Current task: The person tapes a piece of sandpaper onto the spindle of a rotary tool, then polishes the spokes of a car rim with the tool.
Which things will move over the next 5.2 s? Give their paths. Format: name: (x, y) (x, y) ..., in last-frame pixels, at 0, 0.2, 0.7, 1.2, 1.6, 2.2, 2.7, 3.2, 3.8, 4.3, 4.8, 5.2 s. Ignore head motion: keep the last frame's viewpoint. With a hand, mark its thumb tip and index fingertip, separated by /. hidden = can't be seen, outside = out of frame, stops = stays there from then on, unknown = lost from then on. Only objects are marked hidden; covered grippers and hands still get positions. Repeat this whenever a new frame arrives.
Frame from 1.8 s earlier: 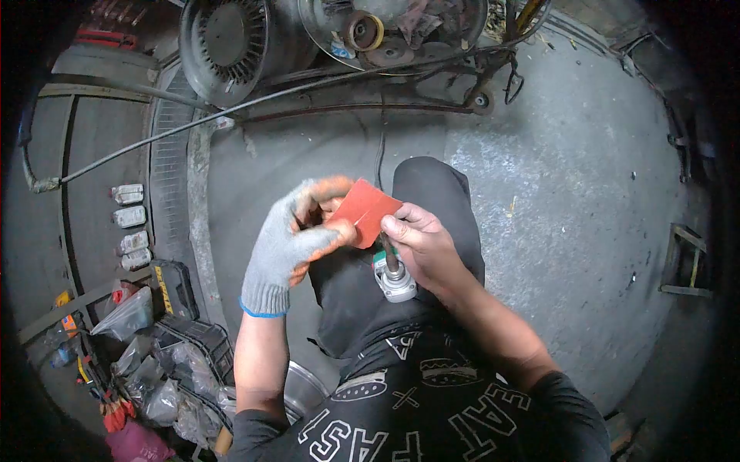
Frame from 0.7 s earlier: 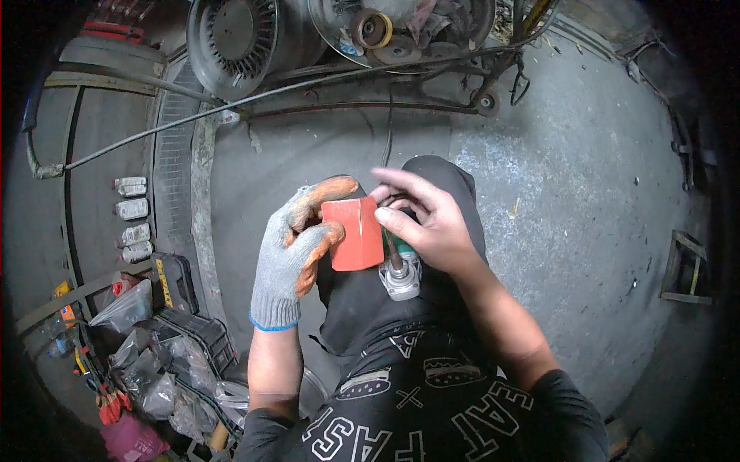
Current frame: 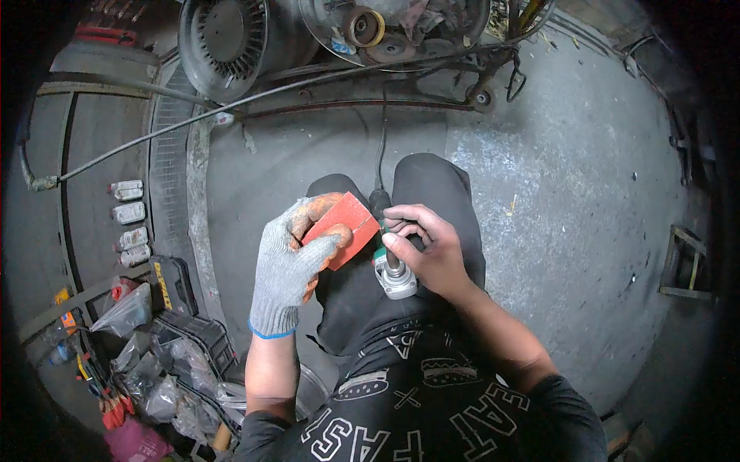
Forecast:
wide red sandpaper piece: (343, 229) (344, 231) (360, 240) (357, 249) (368, 246) (352, 237) (357, 242) (355, 238) (358, 234) (361, 236) (355, 238) (350, 252)
green and black rotary tool: (390, 249) (392, 249) (397, 248) (397, 242) (399, 240) (403, 243) (402, 242) (400, 242) (401, 240) (402, 239) stops
left hand: (344, 238)/(340, 206) (351, 236)/(344, 201) (366, 246)/(361, 220) (362, 253)/(354, 221) (371, 256)/(362, 222) (358, 241)/(339, 199) (359, 241)/(346, 203) (354, 236)/(335, 198) (355, 237)/(337, 197) (363, 243)/(352, 207) (357, 246)/(340, 212) (362, 286)/(340, 250)
right hand: (389, 237)/(390, 215) (384, 242)/(384, 219) (388, 243)/(383, 221) (380, 249)/(376, 232) (391, 242)/(381, 232) (392, 244)/(398, 220) (392, 246)/(393, 223) (385, 246)/(385, 229) (382, 246)/(385, 228) (383, 256)/(386, 229) (384, 253)/(378, 223) (381, 250)/(372, 223)

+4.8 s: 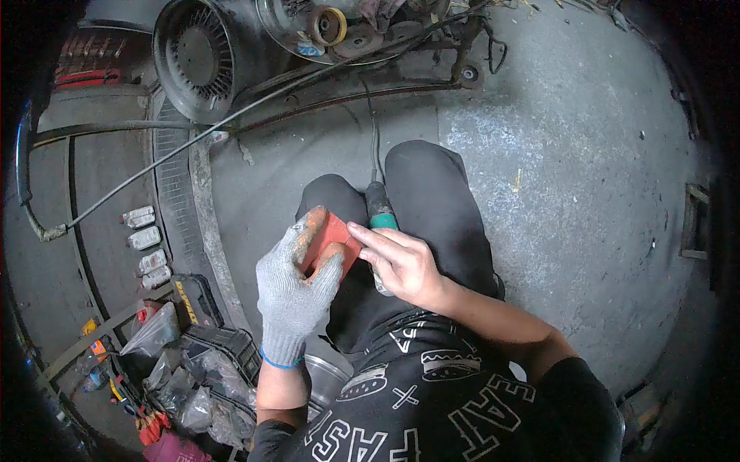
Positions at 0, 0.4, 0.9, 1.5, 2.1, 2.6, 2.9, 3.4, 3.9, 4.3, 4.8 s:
wide red sandpaper piece: (334, 243) (332, 257) (329, 241) (331, 240) (329, 239) (331, 240) (328, 242) (338, 239) (340, 239) (336, 244) (299, 249)
green and black rotary tool: (385, 234) (383, 234) (381, 243) (377, 244) (373, 246) (376, 244) (372, 246) stops
left hand: (335, 250)/(315, 219) (346, 289)/(325, 255) (324, 257)/(321, 246) (327, 251)/(327, 241) (325, 251)/(324, 247) (326, 250)/(325, 248) (327, 258)/(327, 245) (334, 250)/(336, 241) (346, 247)/(341, 235) (341, 264)/(331, 265) (306, 272)/(288, 267)
right hand: (368, 253)/(355, 224) (363, 250)/(349, 225) (367, 250)/(350, 227) (360, 244)/(353, 243) (346, 238)/(344, 236) (364, 255)/(359, 248) (359, 261)/(356, 260) (362, 275)/(364, 272) (361, 266)/(358, 275) (358, 263)/(364, 240) (355, 272)/(361, 234)

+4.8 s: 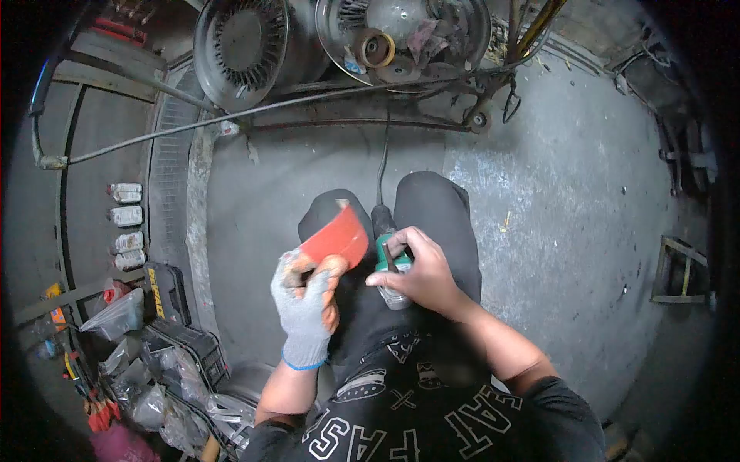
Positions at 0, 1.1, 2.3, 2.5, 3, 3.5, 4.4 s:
wide red sandpaper piece: (338, 240) (248, 217) hidden hidden hidden hidden hidden
narrow red sandpaper strip: hidden (411, 187) (340, 199) (344, 222) (358, 243) (355, 249) (352, 247)
left hand: (341, 263)/(323, 256) (201, 216)/(211, 203) (322, 207)/(322, 191) (328, 221)/(329, 206) (370, 253)/(365, 240) (362, 261)/(354, 245) (357, 257)/(354, 241)
right hand: (376, 275)/(386, 240) (432, 155)/(426, 158) (355, 196)/(354, 186) (367, 206)/(363, 202) (383, 231)/(375, 228) (378, 266)/(377, 255) (383, 261)/(381, 256)

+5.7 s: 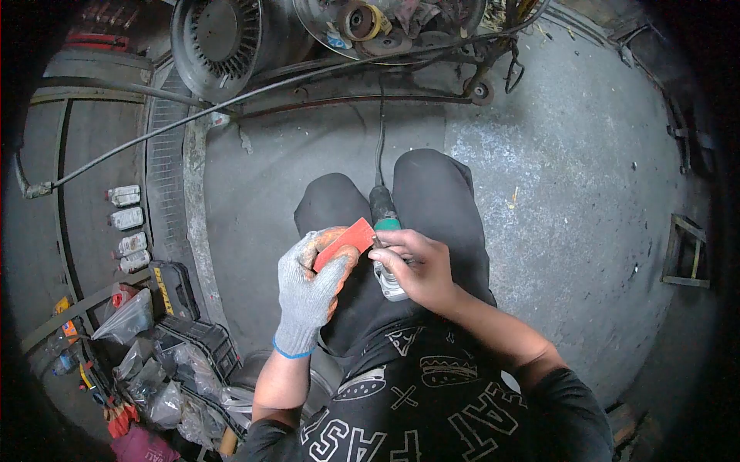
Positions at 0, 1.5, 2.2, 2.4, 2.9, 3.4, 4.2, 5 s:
left hand: (352, 255)/(346, 237) (351, 255)/(344, 232) (342, 250)/(340, 226) (343, 254)/(346, 228) (341, 245)/(348, 224) (349, 241)/(347, 220) (346, 246)/(351, 228) (344, 245)/(341, 233)
right hand: (375, 257)/(379, 233) (376, 243)/(364, 253) (373, 258)/(364, 247) (373, 258)/(360, 249) (371, 257)/(368, 245) (365, 256)/(374, 240) (364, 257)/(370, 246) (360, 253)/(371, 246)

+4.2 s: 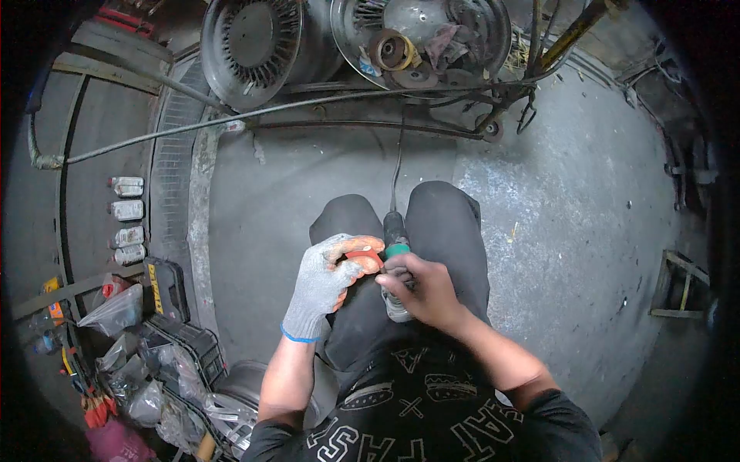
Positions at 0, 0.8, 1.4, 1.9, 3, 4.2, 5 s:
left hand: (368, 268)/(373, 251) (368, 267)/(365, 255) (367, 267)/(369, 250) (369, 266)/(363, 251) (362, 263)/(358, 246) (367, 273)/(371, 260) (373, 246)/(383, 245)
right hand: (383, 280)/(388, 270) (380, 276)/(389, 270) (380, 280)/(378, 294) (383, 278)/(385, 268) (383, 276)/(376, 256) (381, 289)/(383, 283) (386, 289)/(387, 290)

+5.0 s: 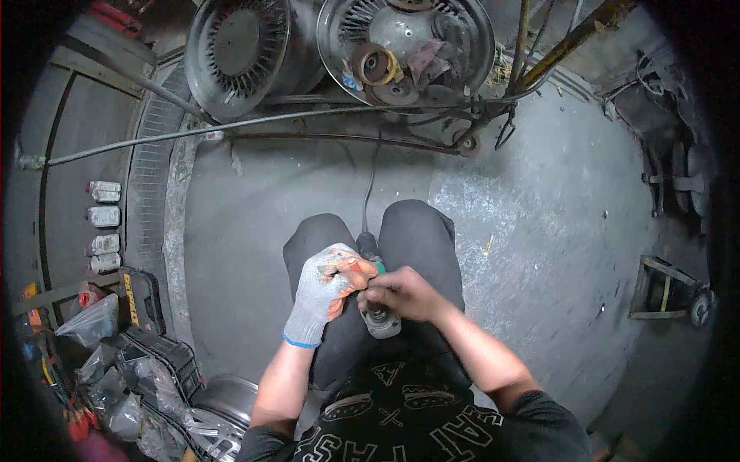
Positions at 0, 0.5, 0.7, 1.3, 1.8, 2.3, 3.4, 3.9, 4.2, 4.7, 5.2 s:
narrow red sandpaper strip: (356, 268) (359, 257) (360, 263) (364, 296) (374, 284) (377, 286) hidden hidden hidden (359, 264) (358, 268)
green and black rotary tool: (376, 283) (374, 284) (375, 283) (374, 299) (385, 290) (384, 293) (380, 290) (377, 294) (378, 294) (377, 287) (373, 284)
thin yellowish masking tape roll: (379, 66) (379, 66) (379, 66) (379, 66) (379, 66) (378, 65) (364, 232) (361, 235) (361, 235) (361, 239) (341, 243)
crumpled worn sandpaper scrap: hidden hidden hidden (434, 60) (500, 212) hidden hidden hidden hidden hidden hidden
left hand: (352, 263)/(362, 261) (357, 261)/(363, 255) (357, 254)/(362, 259) (367, 305)/(369, 297) (365, 278)/(370, 279) (371, 289)/(373, 287) (367, 273)/(372, 248) (370, 279)/(375, 259) (365, 272)/(370, 263) (360, 277)/(366, 265) (346, 281)/(353, 256)
right hand: (365, 305)/(366, 305) (364, 296)/(361, 295) (372, 299)/(369, 296) (395, 68)/(408, 70) (515, 216)/(522, 213) (400, 77)/(397, 76) (372, 240)/(381, 220) (376, 234)/(391, 226) (386, 258)/(391, 256) (368, 286)/(365, 292) (363, 281)/(361, 288)

